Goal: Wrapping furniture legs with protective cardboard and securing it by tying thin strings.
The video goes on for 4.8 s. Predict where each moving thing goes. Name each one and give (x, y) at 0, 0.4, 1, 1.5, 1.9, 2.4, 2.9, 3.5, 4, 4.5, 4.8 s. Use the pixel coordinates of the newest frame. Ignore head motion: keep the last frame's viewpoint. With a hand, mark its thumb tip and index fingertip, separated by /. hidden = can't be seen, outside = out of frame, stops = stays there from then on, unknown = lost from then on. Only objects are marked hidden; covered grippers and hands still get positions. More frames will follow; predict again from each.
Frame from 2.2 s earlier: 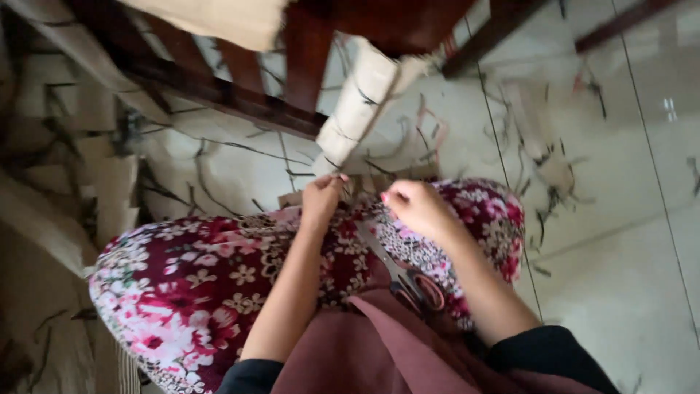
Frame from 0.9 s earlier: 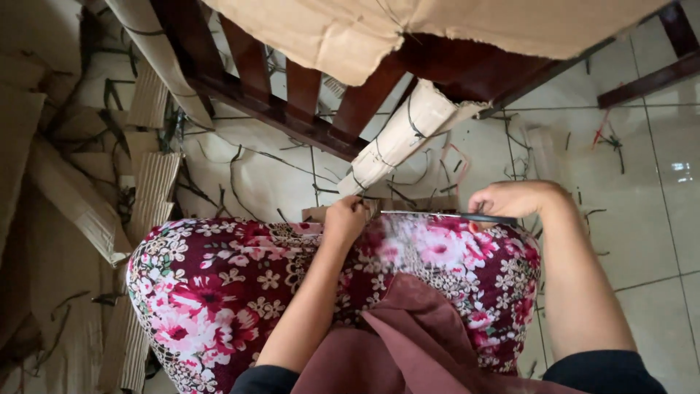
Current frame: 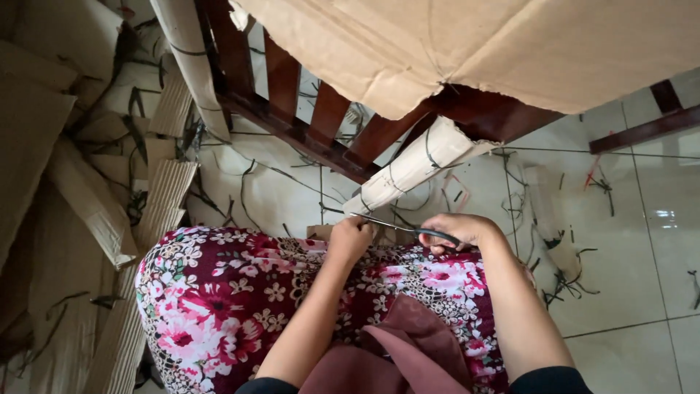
scissors: (416, 230) (413, 229) (423, 317) (418, 325) stops
black plastic string: (242, 197) (242, 197) (242, 197) (242, 197) (242, 197) (278, 202) (364, 212) (395, 232) (397, 227) (405, 223) (405, 227)
left hand: (366, 227)/(368, 227) (371, 240)/(372, 240) (349, 243)/(353, 227) (380, 285)/(395, 264) (383, 288)/(376, 278) (391, 287)/(371, 269) (365, 239)/(364, 231) (395, 237)/(398, 232) (397, 235)/(397, 235) (403, 242)/(399, 240) (405, 243)/(402, 241)
right hand: (414, 241)/(423, 242) (415, 242)/(423, 243) (468, 344)/(469, 348) (367, 232)/(363, 229) (287, 218)/(286, 214) (289, 209)/(282, 206) (373, 238)/(374, 233) (404, 256)/(401, 254) (403, 275)/(402, 273) (411, 241)/(411, 233) (410, 244)/(410, 239)

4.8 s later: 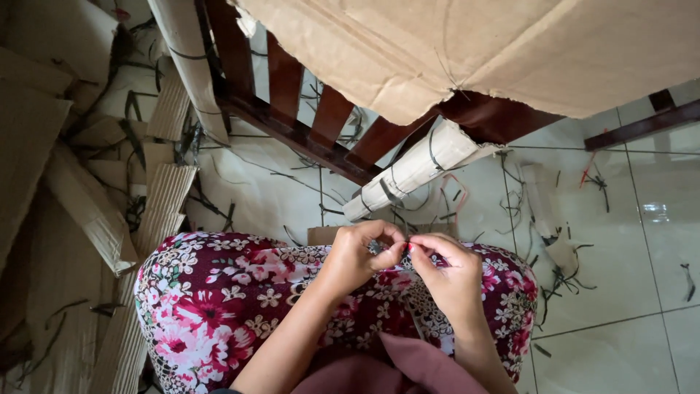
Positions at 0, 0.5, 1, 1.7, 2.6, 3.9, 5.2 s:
cardboard-covered wooden chair: (394, 94) (394, 94) (394, 94) (394, 94) (394, 94) (371, 66) (356, 34)
black plastic string: (405, 230) (406, 226) (408, 232) (413, 234) (392, 218) (362, 221) hidden
left hand: (405, 246)/(402, 244) (406, 246)/(403, 234) (404, 246)/(402, 239) (406, 250)/(405, 247) (372, 220)/(381, 215) (356, 267)/(346, 225) (369, 229)/(339, 191)
right hand: (410, 247)/(409, 242) (413, 249)/(409, 241) (411, 248)/(410, 241) (411, 249)/(407, 250) (410, 243)/(406, 228) (383, 204)/(397, 200) (388, 207)/(382, 197)

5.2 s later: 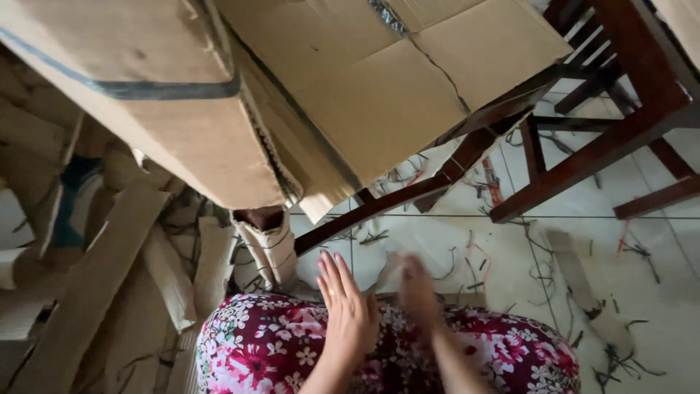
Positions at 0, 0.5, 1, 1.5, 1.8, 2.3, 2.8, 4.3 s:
cardboard-covered wooden chair: (350, 120) (373, 124) (395, 146) (411, 140) (416, 164) stops
folded cardboard sleeve: (168, 274) (168, 274) (168, 274) (168, 274) (168, 274) (168, 274) (168, 274) (192, 274)
corrugated cardboard strip: (211, 279) (211, 279) (211, 279) (211, 279) (211, 279) (230, 310) (156, 385) (419, 241)
left hand: (371, 295)/(339, 258) (325, 288)/(270, 268) (303, 289)/(241, 270) (276, 255)/(226, 232) (204, 322)/(191, 316) (240, 350)/(182, 340) outside (209, 342)/(211, 348)
right hand: (402, 268)/(398, 257) (439, 219)/(419, 199) (448, 272)/(431, 243) (418, 287)/(411, 265) (373, 348)/(351, 334) (364, 320)/(357, 301) (368, 323)/(359, 306) (453, 269)/(445, 281)

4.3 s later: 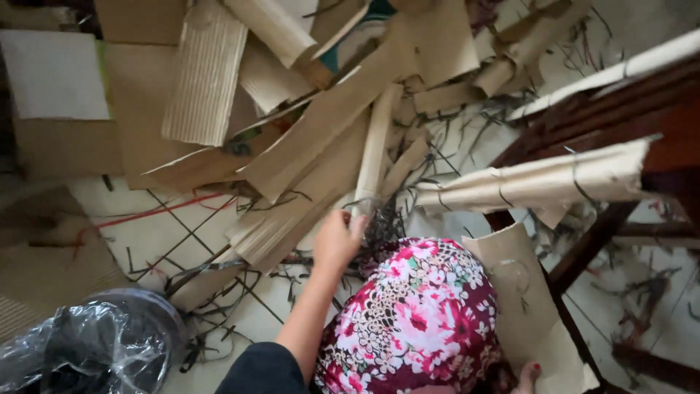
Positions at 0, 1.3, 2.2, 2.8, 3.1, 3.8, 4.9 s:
folded cardboard sleeve: (374, 151) (517, 335) (498, 325) (514, 346) (539, 359) (566, 318) (544, 298)
corrugated cardboard strip: (527, 306) (583, 381) stops
left hand: (362, 219)/(348, 218) (466, 285)/(493, 282) (445, 268)/(432, 228) (498, 315)/(515, 270) (557, 358)/(595, 348) (579, 324)/(604, 324) (512, 314)/(505, 291)
right hand: (535, 354)/(511, 349) outside/(547, 354) outside outside outside outside (558, 346)/(577, 340)

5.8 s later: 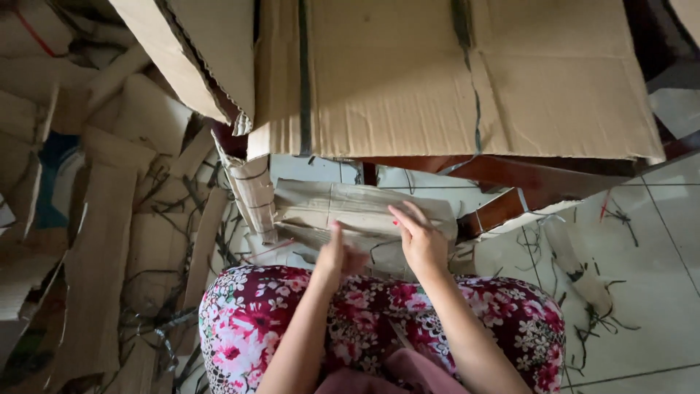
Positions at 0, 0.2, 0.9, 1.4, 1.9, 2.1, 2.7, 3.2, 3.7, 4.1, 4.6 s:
black plastic string: hidden hidden (400, 205) (383, 214) (383, 224) (377, 229) (388, 212) (395, 211) (390, 210) (362, 205) (311, 194)
left hand: (334, 220)/(357, 252) (389, 241)/(382, 228) (384, 228)/(384, 219) (386, 237)/(384, 238) (374, 252)/(367, 238) (363, 260)/(369, 228) (384, 215)/(386, 212) (388, 221)/(389, 215) (386, 218)/(389, 215) (353, 197)/(361, 202) (308, 192)/(314, 192)
right hand: (401, 222)/(388, 205) (399, 225)/(391, 209) (408, 226)/(415, 223) (380, 206)/(388, 206) (380, 211)/(387, 199) (379, 214)/(386, 198) (390, 225)/(387, 220) (395, 209)/(397, 205) (387, 227)/(388, 225) (417, 229)/(417, 223) (455, 277)/(463, 283)

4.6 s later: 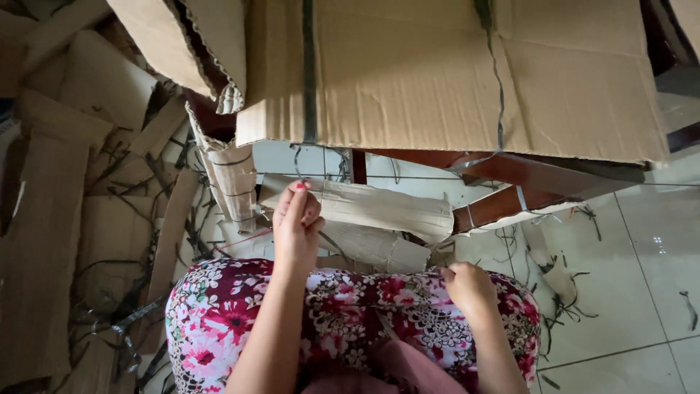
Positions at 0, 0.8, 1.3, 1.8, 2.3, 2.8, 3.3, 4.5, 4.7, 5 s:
black plastic string: (301, 186) (382, 216) (384, 214) (360, 241) (371, 232) (361, 230) (386, 233) (380, 227) (377, 219) (376, 216)
left hand: (298, 183)/(305, 184) (378, 222)/(382, 205) (383, 243)/(381, 236) (364, 271)/(355, 266) (374, 241)/(364, 222) (351, 233)/(360, 238) (372, 237)/(371, 236) (370, 221)/(358, 193) (374, 224)/(357, 191) (375, 225)/(356, 191)
right hand: (441, 273)/(448, 278) (387, 226)/(379, 232) (379, 203)/(380, 200) (363, 221)/(369, 183) (369, 221)/(376, 197) (372, 220)/(376, 194) (402, 228)/(393, 212) (379, 220)/(373, 223) (378, 213)/(373, 212) (377, 209)/(379, 211)

